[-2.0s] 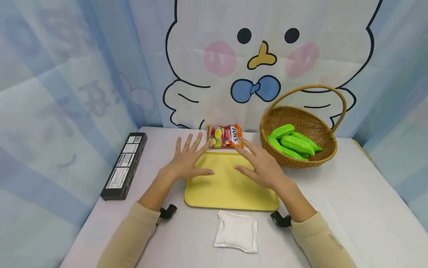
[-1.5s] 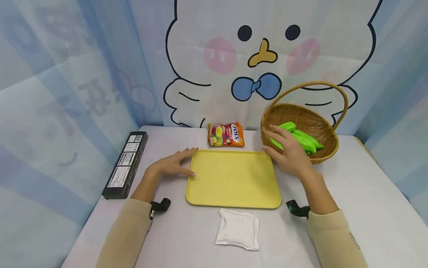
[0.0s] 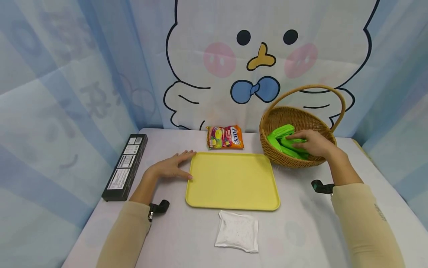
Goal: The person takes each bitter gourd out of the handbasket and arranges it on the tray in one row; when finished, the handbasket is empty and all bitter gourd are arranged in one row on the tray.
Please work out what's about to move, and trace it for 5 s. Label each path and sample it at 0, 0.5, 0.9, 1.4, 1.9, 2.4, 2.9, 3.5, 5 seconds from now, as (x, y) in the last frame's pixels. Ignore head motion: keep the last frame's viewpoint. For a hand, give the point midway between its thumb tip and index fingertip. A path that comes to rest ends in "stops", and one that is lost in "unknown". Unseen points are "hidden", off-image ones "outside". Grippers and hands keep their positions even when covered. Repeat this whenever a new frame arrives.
green bitter gourd: (294, 144) (294, 145) (294, 144) (287, 129) (263, 137) (242, 150) (226, 159) (216, 170) (204, 175)
right hand: (289, 142) (289, 143) (288, 139) (281, 129) (260, 135) (239, 148) (222, 160) (213, 163) (202, 169)

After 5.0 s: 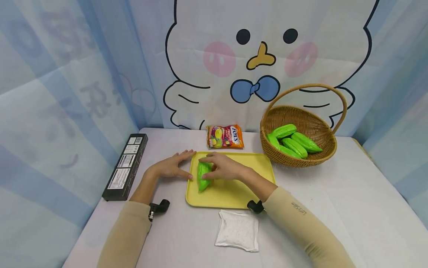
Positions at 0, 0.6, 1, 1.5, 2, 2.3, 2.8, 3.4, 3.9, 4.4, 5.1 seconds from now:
right hand: (202, 168) (202, 169) (205, 164) (233, 147) (260, 135) (273, 131) (289, 127) (294, 130) (295, 135) (298, 139) (298, 138)

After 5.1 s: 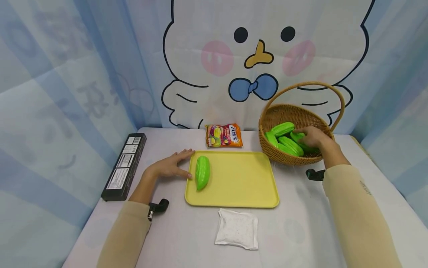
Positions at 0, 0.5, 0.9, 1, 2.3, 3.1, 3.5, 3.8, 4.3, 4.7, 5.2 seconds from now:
green bitter gourd: (303, 141) (299, 134) (294, 127) (293, 125) (242, 140) (226, 158) (222, 168) (220, 170) (218, 173) stops
right hand: (296, 137) (293, 128) (289, 122) (287, 120) (243, 137) (226, 155) (221, 162) (219, 165) (217, 168) stops

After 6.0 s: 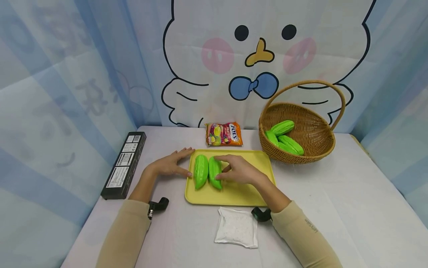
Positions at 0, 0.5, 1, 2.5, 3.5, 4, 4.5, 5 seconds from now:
right hand: (215, 167) (219, 166) (218, 169) (248, 134) (281, 123) (285, 129) (286, 137) (286, 139)

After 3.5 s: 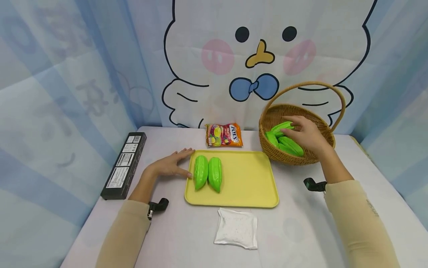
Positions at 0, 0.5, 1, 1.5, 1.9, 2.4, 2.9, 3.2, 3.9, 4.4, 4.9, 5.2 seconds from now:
green bitter gourd: (292, 146) (292, 146) (292, 147) (291, 146) (292, 146) (293, 142) (290, 131) (288, 128) (270, 137) (253, 143) (240, 154) (236, 159)
right hand: (282, 124) (285, 130) (286, 138) (286, 140) (287, 141) (290, 137) (291, 126) (291, 124) (273, 135) (255, 141) (240, 150) (235, 155)

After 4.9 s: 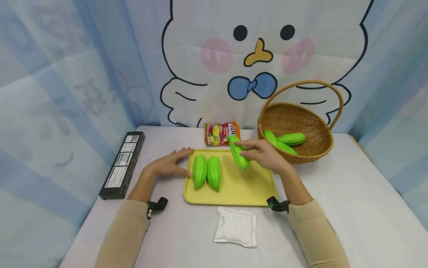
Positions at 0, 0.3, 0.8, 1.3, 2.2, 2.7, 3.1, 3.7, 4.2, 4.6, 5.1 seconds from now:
green bitter gourd: (239, 153) (235, 158) (232, 166) (231, 171) (228, 172) stops
right hand: (239, 149) (234, 154) (231, 163) (228, 166) (229, 168) (229, 168) (231, 165) (240, 143) (257, 130) (271, 123) (278, 122)

